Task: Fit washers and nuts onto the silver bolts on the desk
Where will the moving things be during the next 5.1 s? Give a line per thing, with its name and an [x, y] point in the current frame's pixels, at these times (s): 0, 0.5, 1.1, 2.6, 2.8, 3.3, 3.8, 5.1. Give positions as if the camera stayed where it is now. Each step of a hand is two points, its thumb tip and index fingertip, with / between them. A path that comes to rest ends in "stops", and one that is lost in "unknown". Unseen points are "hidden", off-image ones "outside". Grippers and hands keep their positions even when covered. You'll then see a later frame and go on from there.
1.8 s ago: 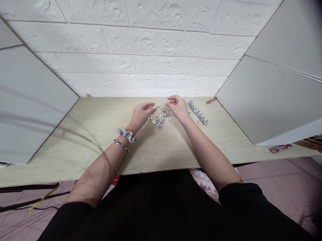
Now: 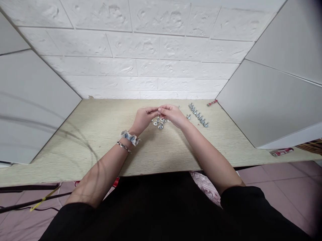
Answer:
silver bolt: [157, 108] [155, 107] [151, 106] [159, 108] [160, 111] [159, 116] stops
left hand: [161, 113]/[162, 109] [155, 108]/[155, 108] [152, 105]/[152, 107] [157, 107]/[154, 100] [156, 108]/[155, 103] [155, 105]/[155, 108] [146, 99]/[152, 108] [149, 100]/[153, 109]
right hand: [156, 109]/[158, 110] [164, 110]/[164, 108] [171, 121]/[166, 116] [160, 107]/[161, 106] [163, 111]/[159, 111] [162, 115]/[157, 116] [167, 108]/[164, 107] [194, 108]/[190, 107]

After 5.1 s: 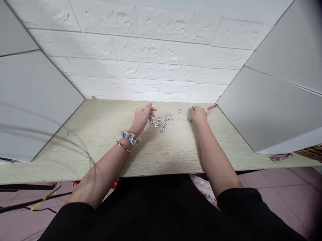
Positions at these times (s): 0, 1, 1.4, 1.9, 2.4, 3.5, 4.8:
left hand: [152, 102]/[155, 111] [162, 115]/[161, 113] [161, 115]/[162, 110] [162, 114]/[163, 110] [162, 112]/[162, 116] [164, 114]/[165, 113] [160, 111]/[161, 113]
right hand: [194, 111]/[191, 110] [163, 109]/[164, 107] [161, 107]/[163, 110] [162, 106]/[162, 117] [159, 109]/[161, 116] [163, 114]/[163, 108] [160, 113]/[158, 111]

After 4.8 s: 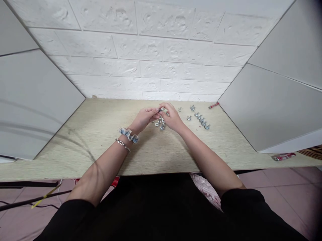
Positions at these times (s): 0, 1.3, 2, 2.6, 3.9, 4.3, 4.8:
right hand: [160, 112]/[158, 110] [160, 109]/[161, 111] [161, 113]/[160, 111] [161, 106]/[162, 118] [167, 103]/[164, 112] [160, 105]/[162, 116] [159, 110]/[160, 112]

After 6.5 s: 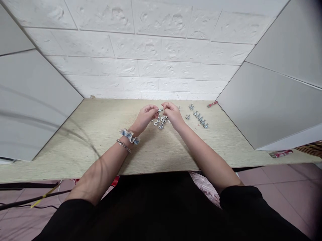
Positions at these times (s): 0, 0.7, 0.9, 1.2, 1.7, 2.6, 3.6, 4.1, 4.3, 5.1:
right hand: [165, 111]/[164, 110] [158, 108]/[160, 114] [158, 109]/[159, 111] [162, 112]/[160, 110] [161, 104]/[163, 116] [161, 108]/[160, 113] [160, 109]/[160, 111] [162, 110]/[158, 113] [163, 104]/[160, 113] [161, 110]/[159, 109]

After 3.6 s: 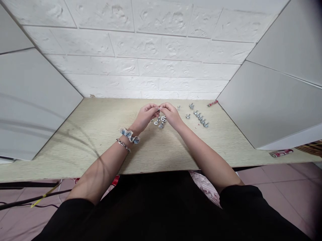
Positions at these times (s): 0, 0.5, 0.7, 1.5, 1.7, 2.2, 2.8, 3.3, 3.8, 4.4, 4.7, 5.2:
right hand: [160, 108]/[160, 111] [161, 110]/[158, 112] [163, 103]/[160, 112] [161, 109]/[159, 108] [162, 108]/[159, 110] [161, 103]/[161, 111] [159, 109]/[157, 106] [161, 109]/[156, 109] [164, 112]/[158, 108] [164, 98]/[167, 117] [162, 99]/[164, 117] [159, 103]/[160, 111]

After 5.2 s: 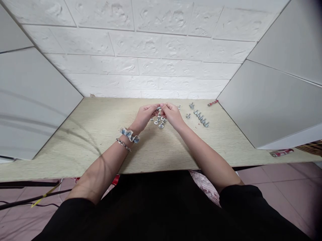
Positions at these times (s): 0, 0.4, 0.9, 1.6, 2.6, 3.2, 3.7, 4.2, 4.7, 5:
silver bolt: [159, 108] [158, 109] [156, 108] [161, 110] [152, 106] [154, 107] [155, 107] [158, 110] [157, 108] [153, 106]
flat silver washer: hidden hidden hidden hidden hidden hidden [167, 113] [160, 110] [156, 108] [151, 107]
left hand: [159, 105]/[162, 109] [157, 105]/[160, 109] [156, 105]/[159, 107] [160, 108]/[162, 112] [151, 104]/[155, 103] [152, 105]/[156, 104] [152, 104]/[157, 104] [159, 106]/[157, 105] [156, 106]/[156, 104] [152, 104]/[153, 103]
right hand: [159, 102]/[161, 110] [160, 109]/[158, 106] [161, 106]/[159, 109] [162, 99]/[161, 111] [166, 121]/[165, 121] [165, 126]/[166, 126] [168, 114]/[166, 117] [156, 113]/[154, 107] [157, 110]/[156, 108] [164, 111]/[164, 106]

